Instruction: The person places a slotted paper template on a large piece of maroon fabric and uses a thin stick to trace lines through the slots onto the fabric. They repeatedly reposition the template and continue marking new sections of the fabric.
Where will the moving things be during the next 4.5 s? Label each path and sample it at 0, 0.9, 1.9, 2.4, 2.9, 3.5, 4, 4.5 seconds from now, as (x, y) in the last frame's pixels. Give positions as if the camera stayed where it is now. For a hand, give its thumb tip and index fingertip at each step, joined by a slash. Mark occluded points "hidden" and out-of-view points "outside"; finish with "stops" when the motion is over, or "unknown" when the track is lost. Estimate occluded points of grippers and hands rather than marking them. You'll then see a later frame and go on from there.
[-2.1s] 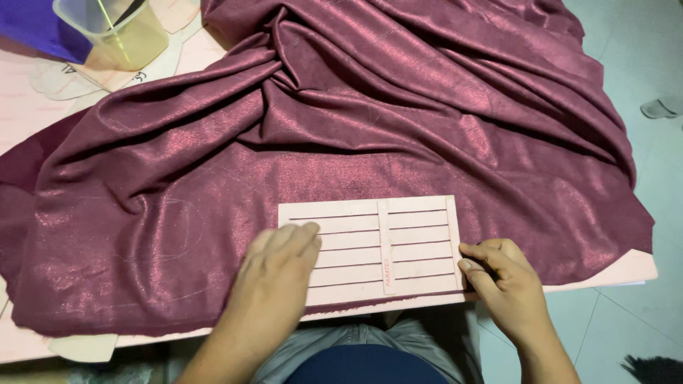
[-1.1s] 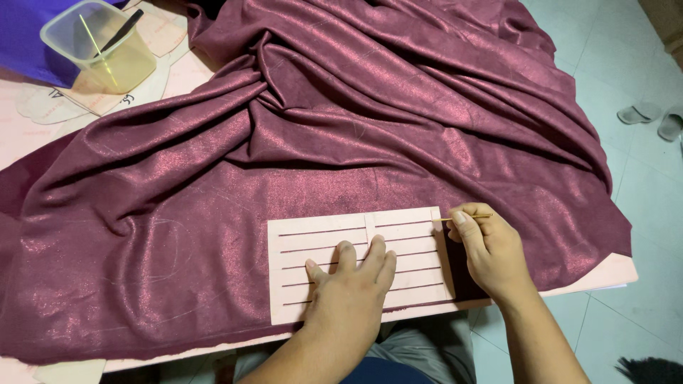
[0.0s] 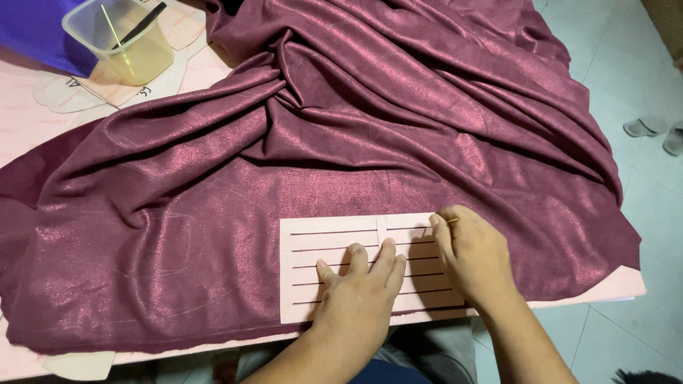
pink slotted paper template: (370, 266) (373, 265) (392, 262) (401, 255) stops
thin marking stick: (441, 223) (416, 227) (374, 222) (348, 220) (364, 221) (348, 224) (383, 223) (352, 224)
left hand: (381, 305)/(397, 253) (383, 307)/(390, 265) (400, 301)/(393, 281) (400, 313)/(397, 299) (405, 314)/(400, 308) (403, 322)/(399, 313) (411, 314)/(400, 296) (407, 318)/(402, 309)
right hand: (430, 219)/(435, 220) (414, 226)/(416, 225) (373, 226)/(375, 222) (352, 225)/(354, 220) (359, 229)/(358, 222) (347, 231)/(345, 226) (376, 228)/(375, 223) (355, 229)/(358, 224)

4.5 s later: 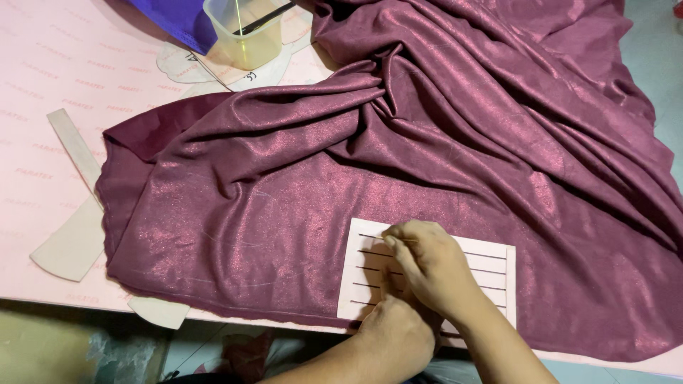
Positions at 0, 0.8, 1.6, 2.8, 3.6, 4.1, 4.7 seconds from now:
thin marking stick: (388, 238) (373, 245) (377, 263) (370, 311) (405, 262) (438, 277) (409, 271)
left hand: (422, 343)/(416, 334) (431, 338)/(433, 325) (447, 327)/(455, 295) (445, 322)/(448, 274) (428, 345)/(414, 327) (411, 350)/(411, 322) (406, 349)/(411, 322)
right hand: (392, 243)/(394, 239) (366, 249)/(370, 242) (367, 279)/(373, 270) (366, 312)/(369, 302) (394, 265)/(395, 259) (427, 283)/(432, 273) (402, 275)/(406, 266)

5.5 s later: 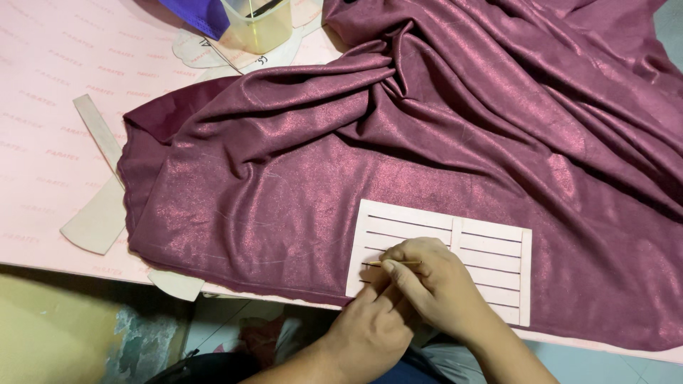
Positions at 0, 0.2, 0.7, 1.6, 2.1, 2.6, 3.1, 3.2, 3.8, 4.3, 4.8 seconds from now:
pink slotted paper template: (441, 261) (439, 262) (440, 268) (438, 268) (437, 267) (435, 268) (441, 270) (438, 270) (424, 270) (415, 274) (413, 273)
thin marking stick: (396, 262) (395, 268) (388, 279) (423, 282) (477, 294) (429, 307) (454, 304) (431, 307) (485, 319) (512, 331) (513, 323)
left hand: (403, 334)/(403, 328) (397, 333)/(397, 324) (399, 335)/(407, 317) (395, 334)/(404, 313) (385, 284)/(404, 264) (370, 279)/(394, 254) (375, 280)/(398, 258) (371, 277)/(400, 258) (394, 292)/(399, 283) (417, 307)/(433, 269) (414, 305)/(430, 267)
right hand: (391, 267)/(391, 262) (390, 272)/(389, 269) (384, 285)/(381, 279) (415, 289)/(419, 280) (472, 292)/(461, 293) (418, 311)/(420, 302) (441, 316)/(443, 300) (423, 317)/(425, 302) (475, 314)/(464, 314) (494, 323)/(495, 322) (497, 316)/(495, 315)

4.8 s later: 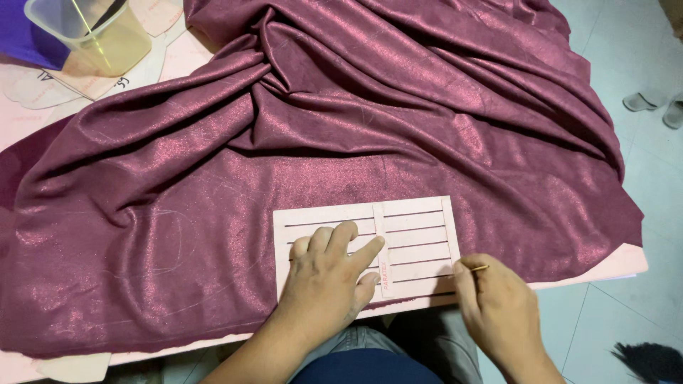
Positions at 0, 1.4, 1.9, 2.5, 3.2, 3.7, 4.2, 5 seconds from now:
pink slotted paper template: (366, 252) (364, 257) (360, 257) (349, 264) (348, 261) (352, 261) (354, 261) (356, 253)
thin marking stick: (467, 271) (470, 258) (424, 250) (452, 255) (404, 244) (436, 235) (433, 235) hidden
left hand: (374, 282)/(380, 242) (374, 286)/(377, 244) (369, 288)/(374, 246) (357, 295)/(362, 254) (356, 294)/(361, 252) (361, 292)/(366, 250) (362, 290)/(367, 249) (357, 281)/(359, 240)
right hand: (452, 269)/(451, 268) (456, 253)/(454, 252) (418, 248)/(418, 248) (433, 251)/(436, 251) (402, 245)/(397, 242) (424, 232)/(428, 232) (421, 232)/(424, 231) (458, 245)/(443, 242)

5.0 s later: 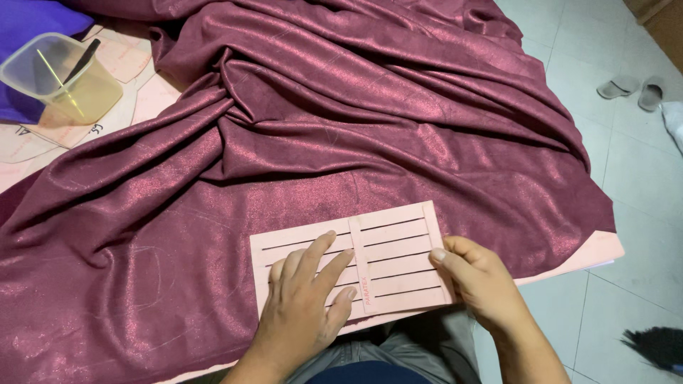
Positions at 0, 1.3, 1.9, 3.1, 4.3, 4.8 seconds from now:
pink slotted paper template: (349, 268) (484, 166) (394, 251) (338, 269) (317, 281) (323, 281)
left hand: (350, 296)/(348, 255) (191, 315)/(167, 282) (235, 295)/(231, 267) (362, 317)/(351, 280) (391, 323)/(394, 257) (401, 323)/(402, 252)
right hand: (449, 249)/(435, 247) (521, 234)/(517, 230) (476, 240)/(465, 226) (470, 259)/(462, 248) (425, 258)/(418, 244) (424, 252)/(419, 244)

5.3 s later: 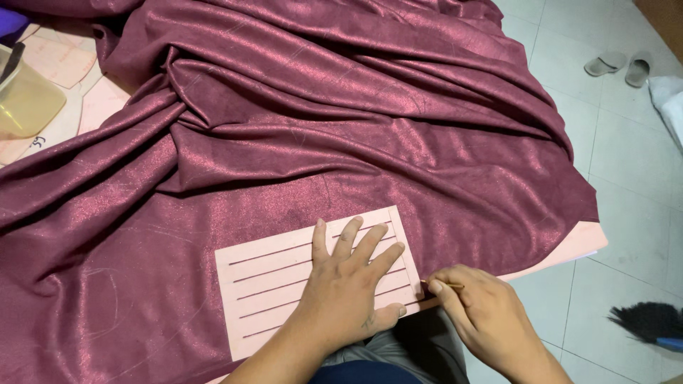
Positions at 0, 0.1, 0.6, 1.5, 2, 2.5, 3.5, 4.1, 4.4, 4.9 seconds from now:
pink slotted paper template: (318, 277) (318, 276) (318, 275) (318, 275) (318, 276) (319, 275) (318, 275) (303, 300) (343, 299) (516, 126)
thin marking stick: (443, 284) (440, 276) (426, 223) (435, 260) (426, 245) (446, 255) (439, 278) (432, 288) (467, 259) (525, 211)
left hand: (399, 315)/(398, 245) (400, 315)/(399, 245) (399, 313)/(397, 244) (401, 313)/(399, 244) (399, 315)/(399, 245) (401, 312)/(401, 243) (401, 313)/(399, 243) (348, 296)/(329, 241) (313, 304)/(291, 257) (206, 288)/(166, 250)
right hand: (433, 278)/(432, 276) (433, 272)/(432, 269) (419, 221)/(416, 217) (432, 266)/(427, 260) (427, 249)/(424, 243) (445, 260)/(437, 249) (437, 282)/(433, 276) (419, 297)/(409, 280) (446, 304)/(430, 291) (517, 197)/(511, 198)

